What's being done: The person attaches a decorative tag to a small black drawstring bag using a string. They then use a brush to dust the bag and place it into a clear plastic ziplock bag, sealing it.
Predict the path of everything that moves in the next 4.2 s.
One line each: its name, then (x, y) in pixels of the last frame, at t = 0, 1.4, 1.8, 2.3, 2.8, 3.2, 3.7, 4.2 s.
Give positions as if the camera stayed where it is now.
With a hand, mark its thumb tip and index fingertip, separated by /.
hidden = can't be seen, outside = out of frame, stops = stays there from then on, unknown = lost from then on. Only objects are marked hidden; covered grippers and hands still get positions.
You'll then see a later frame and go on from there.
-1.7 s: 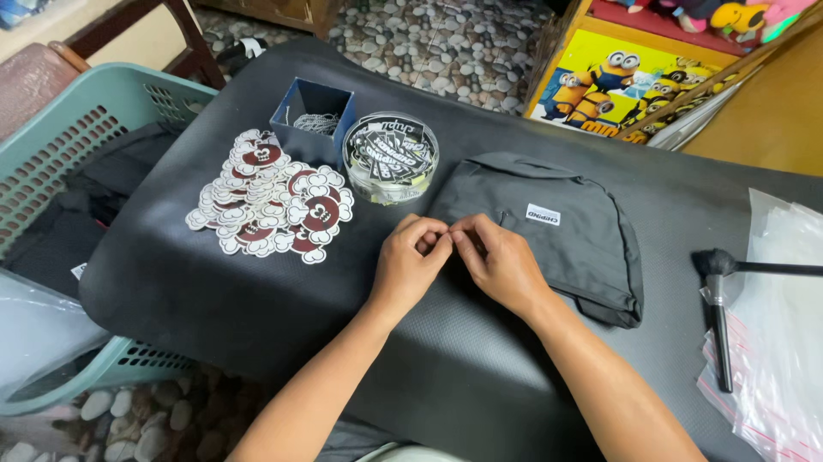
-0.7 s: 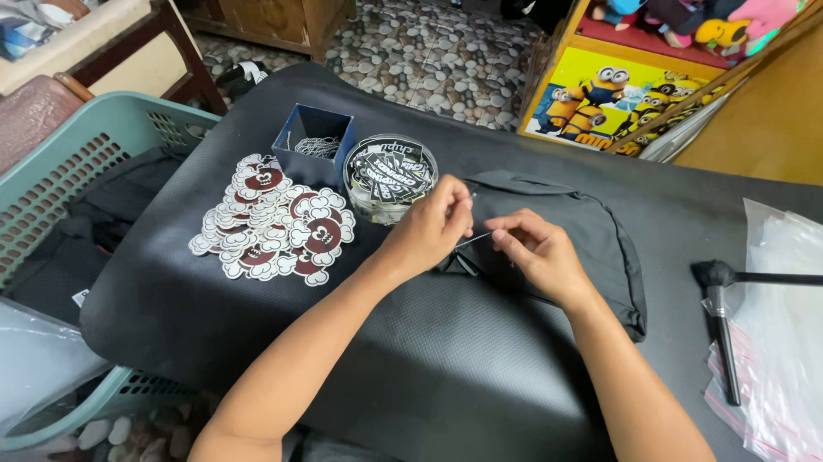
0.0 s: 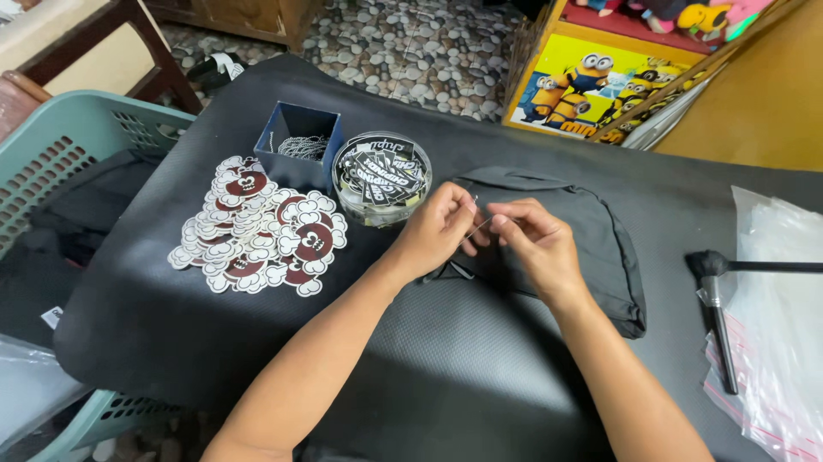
maroon and white skull tag: (312, 240) (312, 240) (312, 240) (307, 238) (298, 230) (285, 230) (385, 199) (525, 161)
thin silver tag string: (477, 228) (483, 231) (455, 237) stops
left hand: (474, 207)/(475, 209) (472, 213)/(476, 192) (331, 256)/(292, 217) (326, 256)/(277, 212) (299, 238)/(275, 206) (272, 221)/(262, 222) (370, 202)/(354, 187) (507, 175)/(498, 169)

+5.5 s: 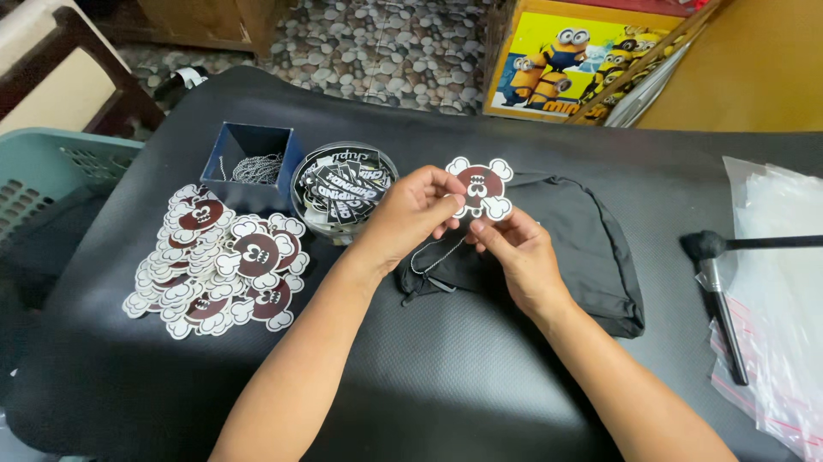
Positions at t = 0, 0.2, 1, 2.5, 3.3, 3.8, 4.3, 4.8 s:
maroon and white skull tag: (478, 189) (478, 191) (479, 196) (475, 191) (471, 217) (471, 227) (462, 225) (461, 225)
thin silver tag string: (437, 255) (437, 255) (437, 255) (441, 257) (440, 256) (464, 238) (431, 264) (429, 265)
left hand: (461, 202)/(463, 189) (461, 204)/(462, 193) (459, 208)/(463, 198) (460, 216)/(467, 209) (468, 225)/(463, 225) (470, 239)/(469, 233) (380, 266)/(384, 269) (395, 266)/(390, 268)
right hand: (471, 221)/(477, 223) (468, 221)/(474, 220) (469, 220)/(473, 219) (486, 211)/(473, 224) (492, 220)/(497, 249) (468, 233)/(470, 229) (466, 234)/(467, 229) (471, 232)/(467, 222)

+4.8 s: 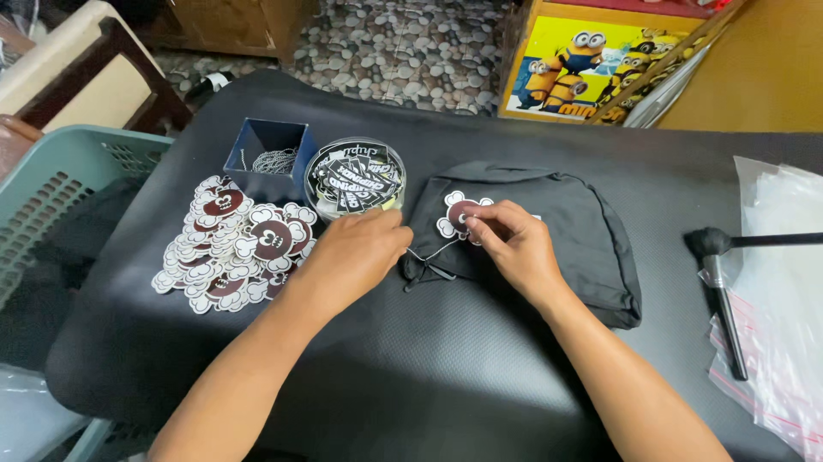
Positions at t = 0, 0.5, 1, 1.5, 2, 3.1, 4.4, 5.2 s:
maroon and white skull tag: (464, 216) (457, 229) (461, 233) (457, 241) (453, 243) stops
thin silver tag string: (432, 253) (440, 247) (448, 240) (458, 227) stops
left hand: (400, 252)/(395, 254) (439, 233)/(443, 229) (459, 228)/(459, 212) (460, 225)/(461, 216) (459, 225)/(460, 215) (464, 219)/(469, 216) (465, 228)/(467, 221) (462, 229)/(465, 223)

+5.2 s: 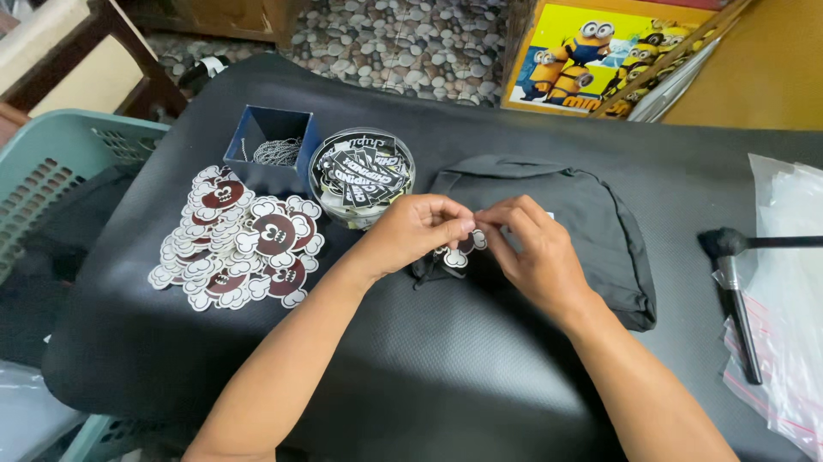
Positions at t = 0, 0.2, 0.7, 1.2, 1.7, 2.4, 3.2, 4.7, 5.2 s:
thin silver tag string: (472, 222) (474, 222) (475, 226) (468, 233) (455, 228) (459, 228) (459, 227) (453, 230) (451, 228)
left hand: (471, 226)/(474, 220) (465, 232)/(466, 221) (459, 231)/(462, 227) (459, 230)/(462, 225) (455, 235)/(452, 226) (449, 235)/(448, 230) (447, 235)/(446, 233) (457, 236)/(447, 229) (455, 238)/(447, 228)
right hand: (481, 221)/(479, 215) (487, 219)/(487, 215) (492, 227)/(485, 209) (475, 239)/(470, 234) (477, 238)/(465, 232) (476, 238)/(462, 218) (485, 239)/(463, 222) (455, 247)/(450, 229) (457, 245)/(457, 219)

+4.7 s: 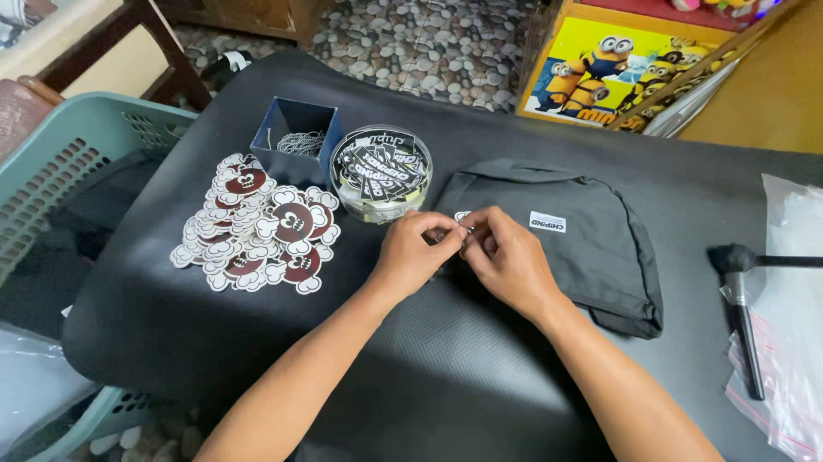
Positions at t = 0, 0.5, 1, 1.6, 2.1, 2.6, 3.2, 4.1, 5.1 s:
right hand: (467, 245)/(464, 227) (469, 243)/(471, 219) (477, 239)/(474, 218) (489, 223)/(501, 211) (469, 232)/(471, 232) (469, 232)/(469, 228) (475, 227)/(475, 226) stops

